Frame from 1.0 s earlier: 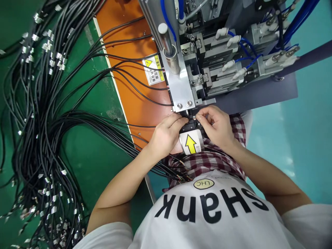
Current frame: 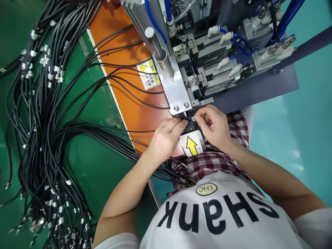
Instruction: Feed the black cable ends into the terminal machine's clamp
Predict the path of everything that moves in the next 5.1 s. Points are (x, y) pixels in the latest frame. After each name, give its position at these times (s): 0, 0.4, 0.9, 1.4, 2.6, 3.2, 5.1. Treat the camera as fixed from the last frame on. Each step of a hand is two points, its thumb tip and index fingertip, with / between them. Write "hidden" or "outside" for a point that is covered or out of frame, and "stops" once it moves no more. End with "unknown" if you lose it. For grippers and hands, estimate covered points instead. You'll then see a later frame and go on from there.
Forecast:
black cable: (141, 131) (141, 131) (143, 129) (141, 132) (132, 139) (117, 137) (128, 98)
black cable: (139, 143) (139, 143) (139, 143) (139, 143) (139, 143) (139, 143) (146, 151)
left hand: (181, 130)/(189, 123) (182, 129)/(189, 122) (182, 130)/(190, 122) (181, 130)/(189, 123) (161, 145)/(167, 133) (158, 137)/(162, 123) (67, 85)/(55, 80)
right hand: (197, 117)/(198, 120) (195, 116)/(196, 119) (200, 114)/(198, 118) (194, 117)/(198, 121) (193, 119)/(197, 123) (216, 125)/(212, 124) (179, 168)/(169, 169)

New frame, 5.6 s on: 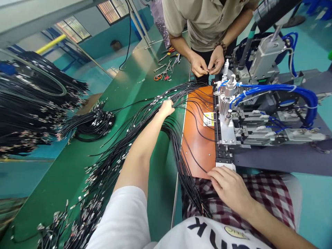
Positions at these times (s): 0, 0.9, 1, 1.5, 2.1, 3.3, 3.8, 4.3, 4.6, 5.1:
black cable: (195, 160) (200, 145) (200, 147) (200, 146) (199, 152) stops
left hand: (174, 109)/(173, 104) (227, 170)/(228, 166) (230, 169)/(232, 168) (229, 164)/(230, 164) (229, 163)/(230, 163) (231, 159)/(230, 159) (233, 163)/(230, 163) (232, 160)/(229, 161) stops
right hand: (215, 178)/(208, 177) (231, 169)/(230, 168) (234, 169)/(234, 165) (239, 161)/(235, 158) (234, 166)/(233, 165) (232, 162)/(234, 166) (234, 165)/(235, 168) (231, 164)/(232, 165) (233, 161)/(233, 160) (232, 161)/(232, 162)

